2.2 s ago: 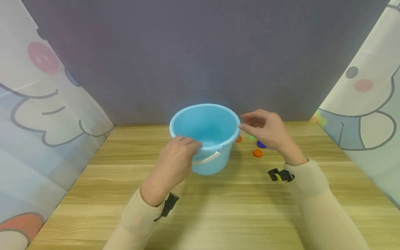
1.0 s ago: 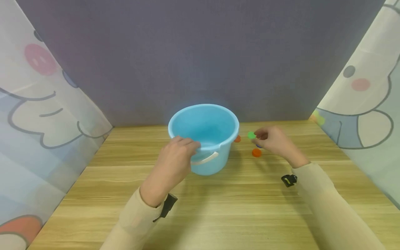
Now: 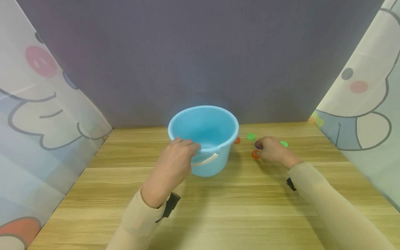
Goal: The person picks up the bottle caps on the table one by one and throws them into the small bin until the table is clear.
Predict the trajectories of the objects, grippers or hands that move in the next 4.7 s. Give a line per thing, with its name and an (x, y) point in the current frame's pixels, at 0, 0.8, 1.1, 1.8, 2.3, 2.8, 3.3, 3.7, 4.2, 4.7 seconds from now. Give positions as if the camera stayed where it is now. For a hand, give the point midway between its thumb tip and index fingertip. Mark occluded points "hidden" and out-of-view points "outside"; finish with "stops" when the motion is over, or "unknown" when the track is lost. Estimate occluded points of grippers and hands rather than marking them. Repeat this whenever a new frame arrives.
orange bottle cap: (256, 154) (254, 154) (254, 153) (253, 153) (252, 151) (250, 147) (250, 145) (249, 144) (248, 140) (247, 136)
right hand: (258, 151) (258, 158) (258, 158) (254, 154) (253, 153) (251, 149) (252, 147) (251, 145) (249, 141) (248, 137)

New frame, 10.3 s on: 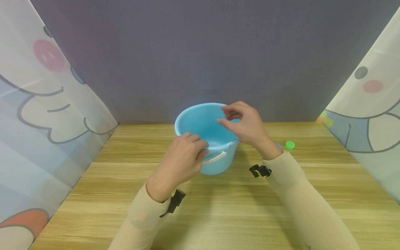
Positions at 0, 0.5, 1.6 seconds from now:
right hand: (220, 115) (230, 114) (253, 114)

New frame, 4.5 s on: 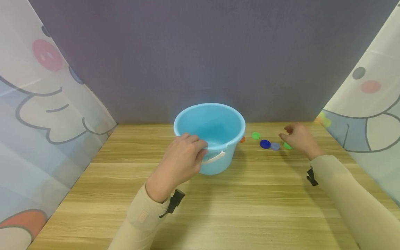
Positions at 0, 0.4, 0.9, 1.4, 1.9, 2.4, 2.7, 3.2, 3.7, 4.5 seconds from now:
green bottle cap: (288, 146) (288, 146) (287, 147) (287, 144) (288, 144) (287, 143) (286, 142) (284, 139) (280, 137) (270, 134)
right hand: (287, 132) (290, 136) (291, 140) (293, 143) (295, 146) (293, 145) (292, 145) (288, 141) (283, 138) (271, 135)

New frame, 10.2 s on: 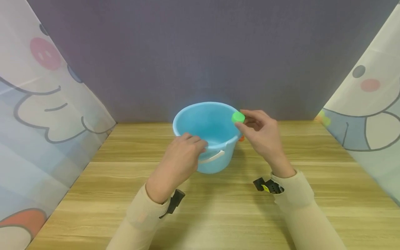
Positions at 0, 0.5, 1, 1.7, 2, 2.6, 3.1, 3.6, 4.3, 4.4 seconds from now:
green bottle cap: (238, 117) (235, 119) (232, 120) (230, 130) hidden hidden hidden hidden hidden hidden
right hand: (240, 118) (236, 120) (233, 121) (235, 119) (238, 119) (250, 113) (260, 113) (264, 120) (270, 126) (271, 126)

